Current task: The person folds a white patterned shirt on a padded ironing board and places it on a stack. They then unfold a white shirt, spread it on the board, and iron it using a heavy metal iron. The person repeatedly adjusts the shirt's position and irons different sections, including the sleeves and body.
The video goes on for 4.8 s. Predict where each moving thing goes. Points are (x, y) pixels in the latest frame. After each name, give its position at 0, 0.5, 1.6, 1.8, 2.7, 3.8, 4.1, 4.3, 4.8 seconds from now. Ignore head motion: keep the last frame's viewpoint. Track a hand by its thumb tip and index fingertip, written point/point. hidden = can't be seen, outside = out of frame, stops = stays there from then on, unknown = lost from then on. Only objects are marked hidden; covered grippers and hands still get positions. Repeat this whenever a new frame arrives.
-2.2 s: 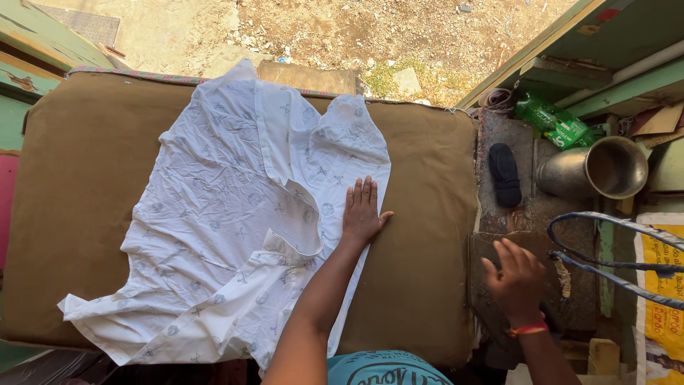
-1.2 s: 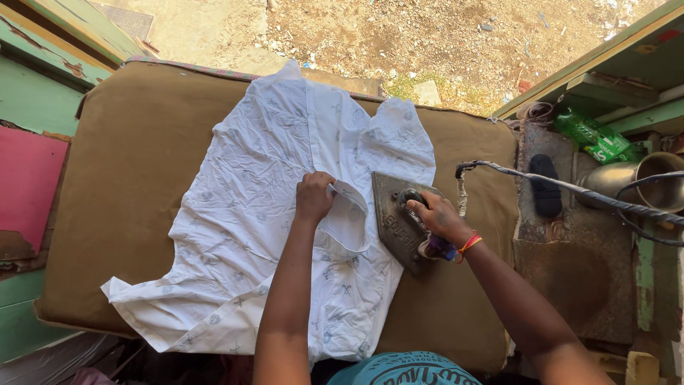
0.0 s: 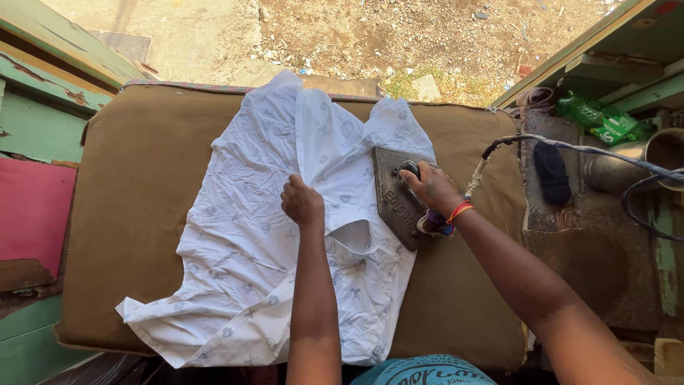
white patterned shirt: (289, 227) (291, 228) (292, 251) (292, 253) (281, 259) (293, 248) (293, 242) (295, 239) (290, 235)
heavy metal iron: (406, 195) (402, 198) (395, 271) stops
left hand: (309, 185)/(301, 182) (329, 186)/(326, 151) outside/(325, 380) (325, 379)/(333, 371) (341, 378)/(365, 366) (283, 255)/(283, 255) (308, 358)/(327, 343) (294, 360)/(314, 344) (368, 316)/(363, 280)
right hand: (404, 171)/(416, 174) (397, 189)/(414, 175) (398, 300)/(403, 298) (390, 355)/(395, 370) (381, 354)/(382, 351) (346, 331)/(370, 296) (345, 338)/(367, 297) (345, 340)/(366, 299) (357, 364)/(371, 326)

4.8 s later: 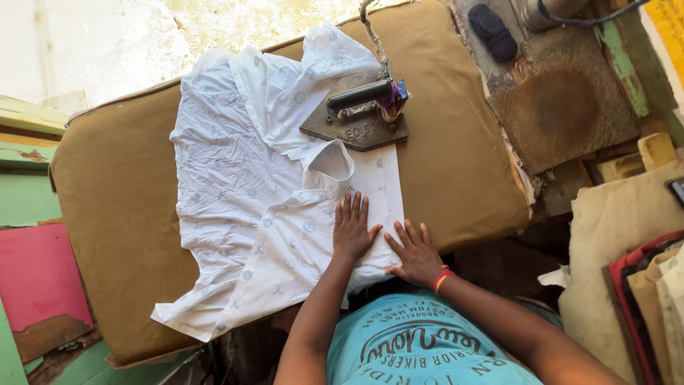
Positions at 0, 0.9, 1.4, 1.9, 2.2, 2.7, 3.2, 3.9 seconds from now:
white patterned shirt: (283, 182) (287, 178) (284, 174) (284, 180) (285, 178) (280, 178) (285, 174) (291, 171)
heavy metal iron: (358, 114) (377, 146) (362, 161) (366, 164) (366, 167) (372, 176) (384, 210) (368, 223)
left hand: (381, 226)/(365, 197) (395, 272)/(397, 256) (335, 177)/(328, 178) (379, 266)/(378, 256) (377, 254)/(375, 251) (384, 270)/(397, 249) (372, 264)/(366, 238) (292, 195)/(287, 197)
right hand: (387, 268)/(386, 232) (398, 135)/(398, 120) (381, 153)/(378, 114) (382, 157)/(378, 116) (381, 157)/(377, 117) (393, 168)/(384, 129) (397, 201)/(403, 176) (380, 239)/(390, 219)

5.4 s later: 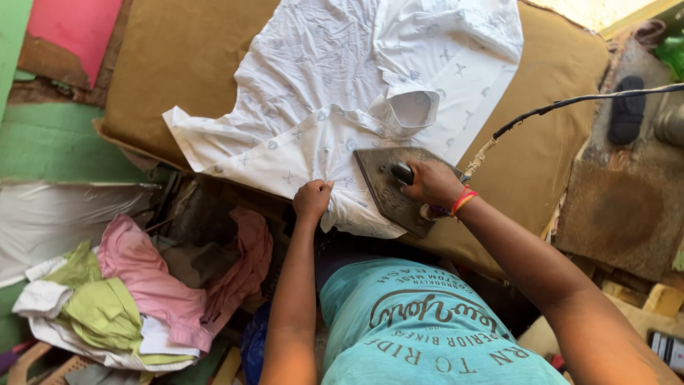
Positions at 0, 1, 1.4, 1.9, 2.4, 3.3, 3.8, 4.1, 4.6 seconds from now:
white patterned shirt: (347, 96) (358, 101) (352, 95) (347, 89) (338, 82) (338, 82) (338, 82) (338, 82) (340, 71)
heavy metal iron: (404, 186) (407, 195) (396, 181) (389, 169) (384, 169) (390, 176) (420, 169) (435, 120) (450, 87)
left hand: (332, 183)/(323, 197) (337, 170)/(333, 169) (344, 106)/(337, 89) (340, 113)/(335, 105) (277, 103)/(275, 97) (296, 221)/(287, 217) (261, 229)/(253, 225) (256, 224)/(255, 221) (387, 195)/(382, 197)
right hand: (404, 190)/(407, 175) (411, 208)/(417, 198) (395, 193)/(401, 181) (384, 177)/(395, 170) (372, 167)/(387, 157) (376, 178)/(395, 164) (427, 171)/(435, 168) (445, 113)/(461, 114) (469, 84)/(477, 70)

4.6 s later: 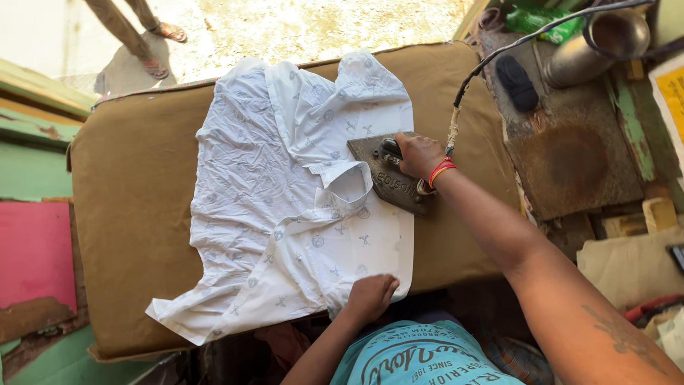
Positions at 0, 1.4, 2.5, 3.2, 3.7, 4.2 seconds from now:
white patterned shirt: (297, 195) (314, 195) (304, 209) (161, 206) (274, 174) (289, 177)
heavy metal iron: (391, 169) (414, 142) (517, 170) stops
left hand: (397, 284)/(394, 286) (453, 274)/(450, 250) (372, 204)/(372, 205) (225, 270)/(209, 286) (409, 219)/(398, 216) (403, 188)/(394, 130)
right hand: (404, 159)/(403, 146) (410, 113)/(405, 97) (375, 150)/(367, 157) (233, 66)/(230, 71) (420, 102)/(396, 87) (511, 169)/(519, 168)

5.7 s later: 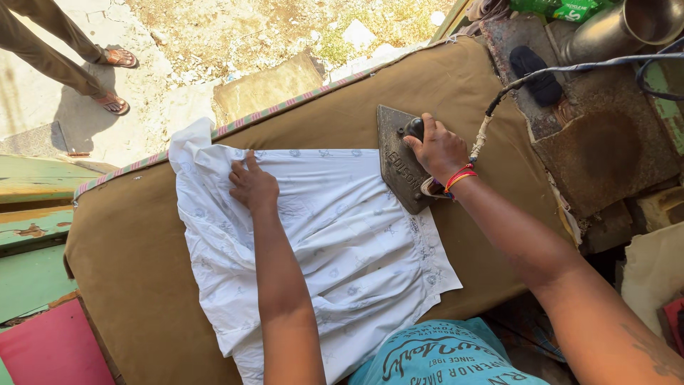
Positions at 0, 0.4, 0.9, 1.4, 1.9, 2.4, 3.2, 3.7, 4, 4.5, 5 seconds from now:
white patterned shirt: (310, 251) (321, 260) (313, 261) (311, 264) (306, 268) (300, 281) (296, 275) (292, 275) (300, 290) (300, 266) (307, 265)
heavy metal iron: (409, 156) (411, 148) (415, 158) (424, 190) (438, 231) (447, 265) (460, 297) (460, 304) (462, 319) (461, 282) (443, 237)
left hand: (263, 175)/(250, 154) (308, 196)/(293, 175) (449, 308)/(448, 307) (467, 330)/(454, 309) (455, 332)/(455, 309) (426, 332)/(423, 330) (342, 324)/(334, 325) (337, 337)/(329, 336) (343, 334)/(334, 332) (336, 298)/(329, 295) (336, 296)/(333, 294)
right hand: (407, 139)/(426, 117) (401, 120)/(422, 90) (413, 125)/(420, 99) (419, 171)/(417, 139) (439, 211)/(438, 180) (451, 249)/(450, 221) (474, 289)/(459, 263) (465, 297)/(468, 265) (468, 318)/(480, 281) (470, 277)/(478, 250) (457, 225)/(462, 208)

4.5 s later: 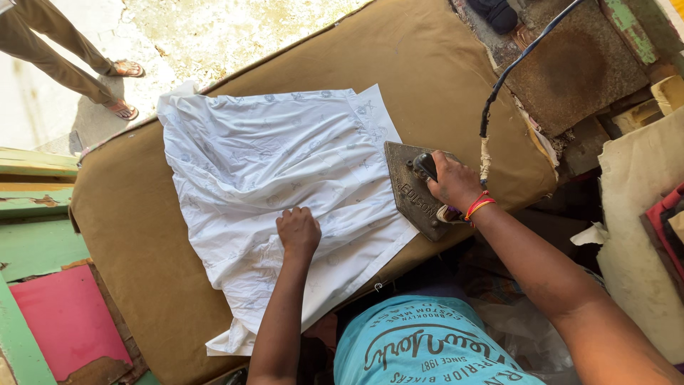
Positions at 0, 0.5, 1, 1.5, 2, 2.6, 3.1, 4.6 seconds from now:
heavy metal iron: (422, 186) (402, 147) (379, 113) (364, 91) (355, 69) (364, 103) (392, 165) (420, 192)
left hand: (313, 221)/(306, 218) (313, 219)/(312, 219) (271, 178)/(266, 178) (344, 188)/(333, 171) (447, 173)/(431, 147) (453, 241)/(433, 206) (450, 277)/(442, 232) (332, 107)/(332, 95)
right hand: (430, 180)/(435, 155) (414, 134)/(416, 118) (391, 96)/(391, 80) (366, 75)/(364, 37) (344, 48)/(352, 11) (357, 84)/(352, 48) (397, 155)/(387, 123) (427, 183)/(449, 157)

